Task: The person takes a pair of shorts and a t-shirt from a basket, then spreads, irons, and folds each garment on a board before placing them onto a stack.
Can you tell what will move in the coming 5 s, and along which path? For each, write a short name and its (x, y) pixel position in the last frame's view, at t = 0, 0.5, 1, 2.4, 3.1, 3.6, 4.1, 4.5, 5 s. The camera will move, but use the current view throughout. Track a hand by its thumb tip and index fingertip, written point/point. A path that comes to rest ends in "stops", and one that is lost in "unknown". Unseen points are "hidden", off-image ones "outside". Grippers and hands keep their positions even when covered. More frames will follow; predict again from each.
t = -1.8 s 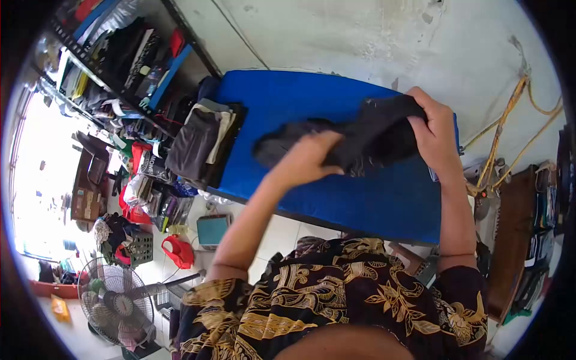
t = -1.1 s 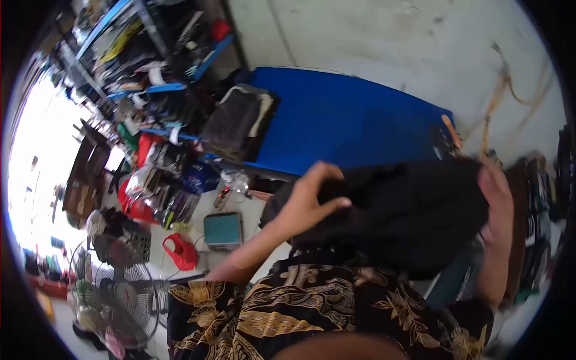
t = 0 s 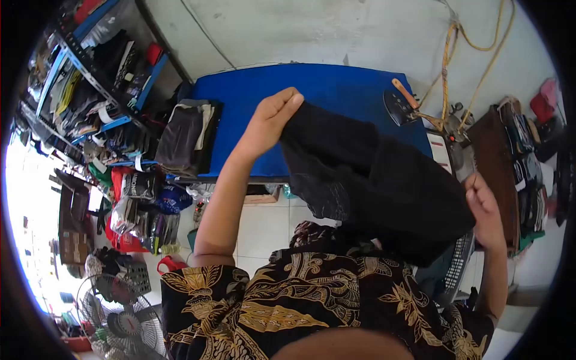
black printed t-shirt: (373, 184) (374, 178) (362, 174) (338, 232) (339, 196) (319, 232) (293, 243) (287, 237) (294, 192)
left hand: (306, 102)/(296, 113) (277, 129)/(285, 115) (240, 112)/(256, 99) (352, 178)/(346, 142) (240, 171)/(238, 168) (241, 263)/(231, 244) (248, 287)/(249, 275) (259, 289)/(257, 277) (216, 218)/(210, 209)
right hand: (462, 194)/(463, 197) (453, 174)/(462, 169) (461, 168)/(464, 164) (380, 160)/(366, 148) (442, 166)/(440, 157) (442, 187)/(433, 175) (449, 194)/(449, 187) (315, 223)/(303, 217) (394, 165)/(395, 154)

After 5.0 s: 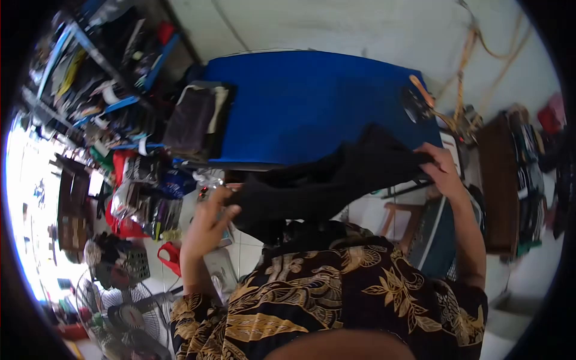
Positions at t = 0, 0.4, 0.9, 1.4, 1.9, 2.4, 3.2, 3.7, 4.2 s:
black printed t-shirt: (324, 184) (343, 204) (322, 241) (321, 219) (332, 197) (337, 187) (342, 127) (320, 136) (311, 135)
steam iron with wooden handle: (417, 100) (417, 100) (417, 100) (417, 100) (417, 100) (417, 100) (417, 100) (379, 91) (330, 90)
left hand: (238, 209)/(231, 199) (249, 221)/(245, 211) (257, 279)/(265, 272) (194, 205)/(198, 198) (214, 182)/(208, 177) (238, 158)/(237, 151) (312, 110)/(306, 97) (244, 134)/(240, 133) (242, 136)/(237, 134)
right hand: (420, 163)/(421, 153) (429, 231)/(425, 218) (408, 265)/(397, 255) (484, 209)/(487, 197) (501, 197)/(502, 188) (442, 171)/(448, 169) (413, 95)/(422, 84) (382, 84)/(387, 87) (333, 87)/(340, 91)

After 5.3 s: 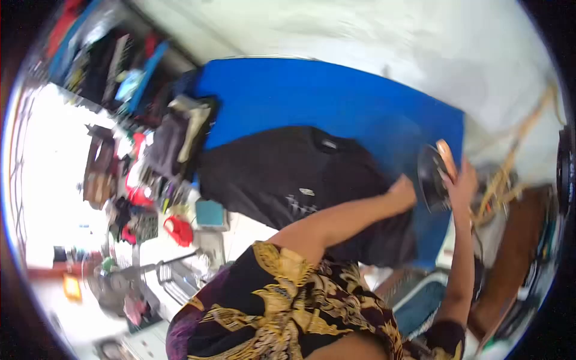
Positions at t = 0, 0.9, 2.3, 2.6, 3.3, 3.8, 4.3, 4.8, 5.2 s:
black printed t-shirt: (306, 184) outside (315, 147) (313, 147) (319, 157) (329, 152) (324, 144) (317, 151) (310, 149)
steam iron with wooden handle: (437, 175) (443, 177) (443, 177) (443, 177) (443, 177) (443, 177) (443, 177) (442, 175) (440, 151)
left hand: (404, 200)/(403, 198) (79, 13)/(78, 6) (227, 199)/(221, 200) (227, 178)/(223, 174) (333, 132)/(332, 119) (337, 103)/(338, 92) (266, 75)/(257, 74) (257, 92)/(250, 90) (256, 90)/(251, 93)

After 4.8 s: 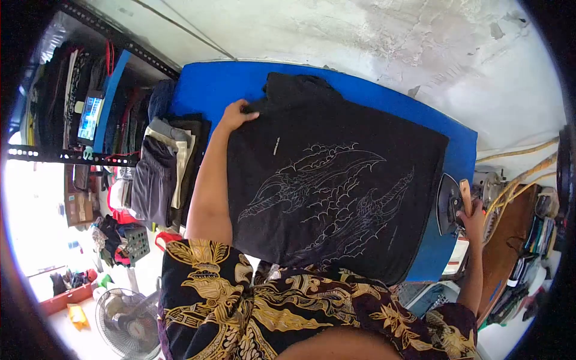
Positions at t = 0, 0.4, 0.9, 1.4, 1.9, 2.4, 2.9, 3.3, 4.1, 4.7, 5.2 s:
black printed t-shirt: (331, 180) (326, 179) (309, 176) (303, 192) (299, 207) (318, 181) (323, 170) (332, 185) (321, 184) (305, 168) (316, 159)
steam iron with wooden handle: (454, 204) (458, 188) (444, 173) (302, 164) (223, 214) (375, 243) (444, 224) stops
left hand: (255, 111)/(245, 106) (252, 106)/(245, 108) (229, 142)/(220, 138) (216, 206)/(210, 210) (214, 232)/(211, 230) (215, 223)/(213, 230) (213, 223)/(221, 223) (214, 224)/(217, 224) (237, 250)/(236, 253) (206, 178)/(213, 168) (226, 186)/(224, 180)
right hand: (458, 208)/(473, 198) (467, 187)/(467, 193) (450, 174)/(452, 177) (314, 161)/(322, 163) (229, 215)/(231, 205) (381, 248)/(384, 245) (425, 249)/(433, 249) (390, 269)/(393, 267) (386, 267)/(382, 262) (406, 238)/(412, 221) (407, 245)/(406, 228)

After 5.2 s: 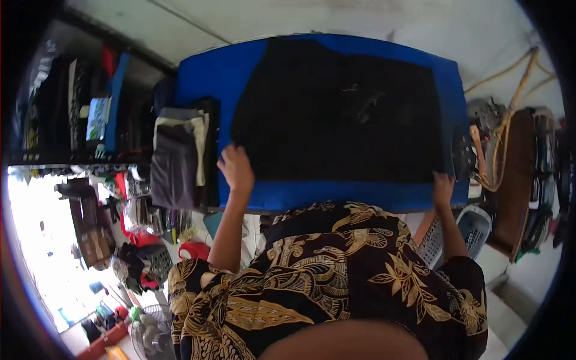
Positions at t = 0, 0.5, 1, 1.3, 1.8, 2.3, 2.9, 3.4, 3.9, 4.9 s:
black printed t-shirt: (335, 115) (354, 121) (341, 121) (334, 115) (340, 113) (337, 112) (335, 108) (336, 110) (332, 117) (330, 119)
steam iron with wooden handle: (466, 154) (466, 154) (466, 150) (437, 146) (432, 148) (462, 139) stops
left hand: (252, 157)/(249, 151) (352, 125)/(351, 115) (384, 159)/(387, 137) (323, 162)/(321, 137) (271, 138)/(263, 119) (283, 79)/(278, 71) (274, 58)/(279, 56) (273, 82)/(270, 76) (251, 136)/(250, 136) (295, 140)/(288, 122)
right hand: (439, 182)/(434, 166) (431, 139)/(430, 129) (471, 149)/(477, 150) (444, 146)/(447, 142) (441, 148)/(445, 147) (388, 93)/(392, 80) (347, 79)/(340, 74) (332, 91)/(332, 90) (342, 148)/(342, 155) (314, 170)/(317, 163)

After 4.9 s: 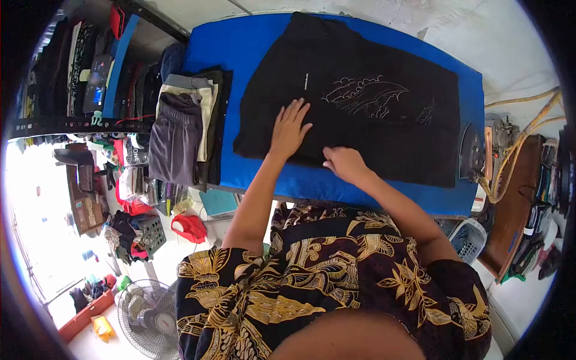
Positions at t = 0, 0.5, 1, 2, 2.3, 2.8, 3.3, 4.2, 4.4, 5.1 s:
black printed t-shirt: (349, 106) (353, 103) (348, 107) (328, 103) (337, 109) (351, 108) (348, 115) (344, 134) stops
steam iron with wooden handle: (475, 152) (475, 152) (474, 143) (286, 166) (359, 124) (477, 111) stops
left hand: (311, 124)/(307, 103) (280, 96)/(267, 86) (275, 96)/(273, 94) (232, 139)/(227, 137) (240, 134)/(234, 129) (247, 91)/(238, 88) (247, 82)/(251, 72) (253, 82)/(241, 76) (284, 135)/(280, 125) (282, 197)/(276, 198)
right hand: (327, 158)/(331, 150) (440, 146)/(455, 128) (485, 136)/(485, 145) (298, 167)/(295, 146) (381, 120)/(381, 112) (489, 113)/(492, 110) (473, 100)/(469, 84) (351, 189)/(348, 177) (344, 193)/(340, 179) (349, 179)/(349, 179)

